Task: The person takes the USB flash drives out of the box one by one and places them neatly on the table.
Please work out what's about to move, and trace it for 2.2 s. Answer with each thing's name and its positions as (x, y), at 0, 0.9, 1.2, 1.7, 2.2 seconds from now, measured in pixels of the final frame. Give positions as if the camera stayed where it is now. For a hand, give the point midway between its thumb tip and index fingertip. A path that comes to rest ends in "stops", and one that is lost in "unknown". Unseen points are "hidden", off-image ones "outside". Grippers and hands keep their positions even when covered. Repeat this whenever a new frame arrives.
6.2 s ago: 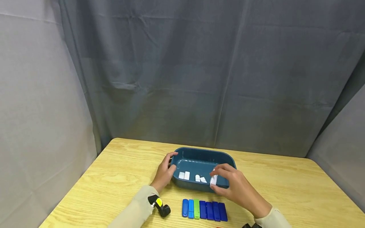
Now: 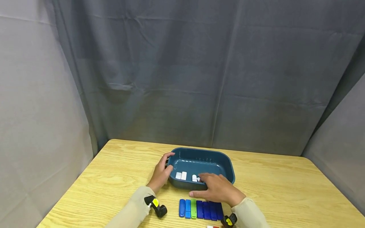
white USB flash drive: (199, 179) hidden hidden (207, 182) (208, 179)

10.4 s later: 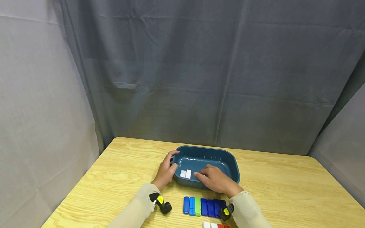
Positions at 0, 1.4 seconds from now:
right hand: (200, 173) (205, 168)

